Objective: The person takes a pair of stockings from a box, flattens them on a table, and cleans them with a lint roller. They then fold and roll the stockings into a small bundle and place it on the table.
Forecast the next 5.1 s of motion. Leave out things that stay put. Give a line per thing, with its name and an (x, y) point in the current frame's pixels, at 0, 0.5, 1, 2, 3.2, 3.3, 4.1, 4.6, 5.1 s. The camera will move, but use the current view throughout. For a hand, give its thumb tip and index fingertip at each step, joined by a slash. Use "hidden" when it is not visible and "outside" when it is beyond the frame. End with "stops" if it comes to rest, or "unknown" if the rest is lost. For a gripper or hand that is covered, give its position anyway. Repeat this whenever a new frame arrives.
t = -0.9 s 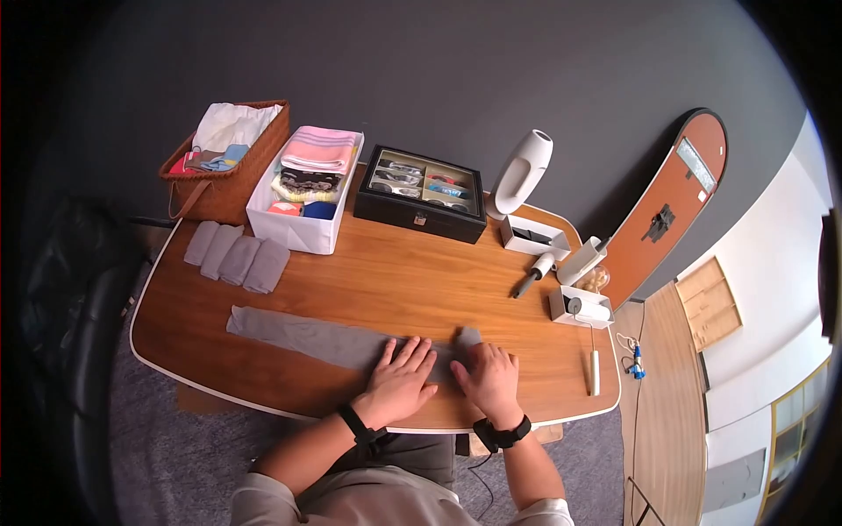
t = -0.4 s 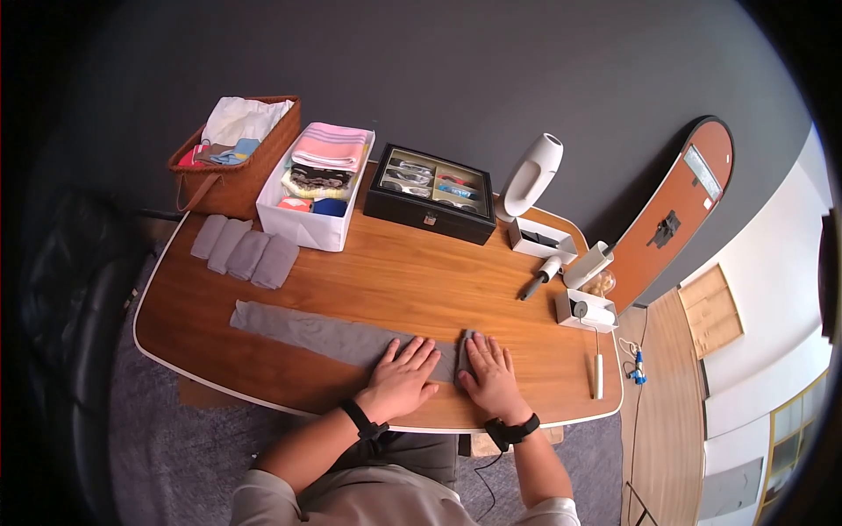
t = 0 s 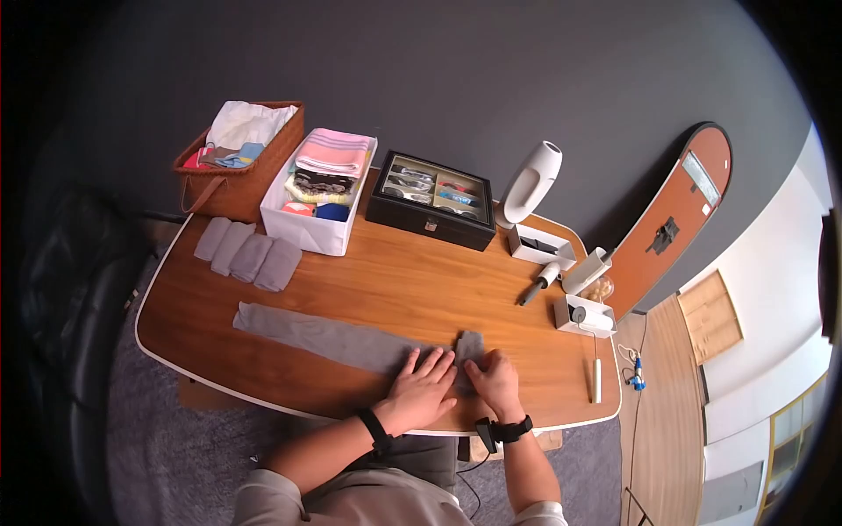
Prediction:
gray stockings: (364, 348) (351, 344) (354, 347) (346, 346) (382, 348) (384, 346) (382, 346) (356, 361) (380, 341)
left hand: (453, 401)/(452, 368) (419, 384)/(419, 352) (423, 390)/(424, 362) (393, 391)/(396, 364) (414, 394)/(414, 362) (419, 395)/(419, 366) (387, 389)/(387, 361) (324, 388)/(315, 367) (343, 365)/(336, 359)
right hand: (464, 366)/(483, 363) (463, 364)/(473, 355) (446, 366)/(457, 343) (407, 376)/(417, 345) (439, 363)/(454, 365) (432, 365)/(445, 362) (400, 364)/(413, 358) (385, 362)/(403, 352) (379, 363)/(401, 350)

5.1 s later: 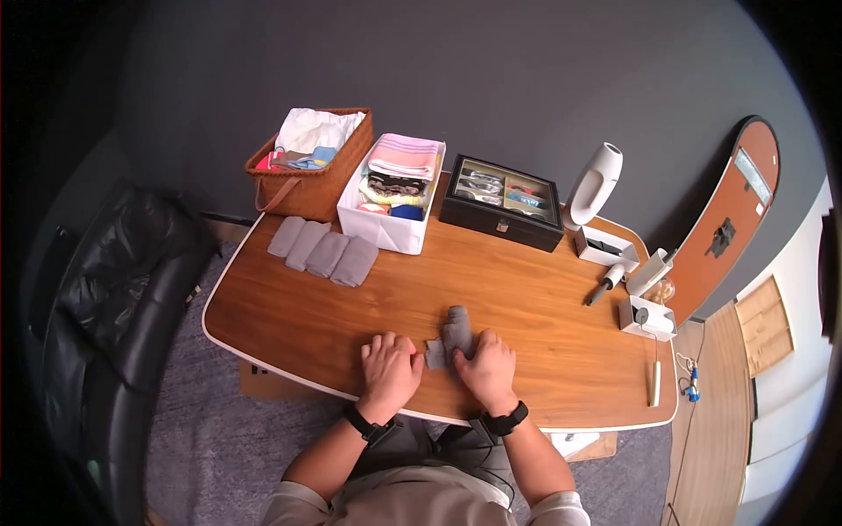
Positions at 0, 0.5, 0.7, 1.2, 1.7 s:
gray stockings: (454, 335) (430, 347) (431, 346) (437, 363) (439, 368)
left hand: (418, 356)/(411, 350) (407, 343)/(395, 321) (418, 343)/(402, 315) (442, 348)/(433, 335) (443, 334)/(443, 330)
right hand: (453, 356)/(474, 345) (456, 360)/(465, 332) (458, 362)/(465, 337) (454, 359)/(456, 347) (454, 347)/(456, 346)

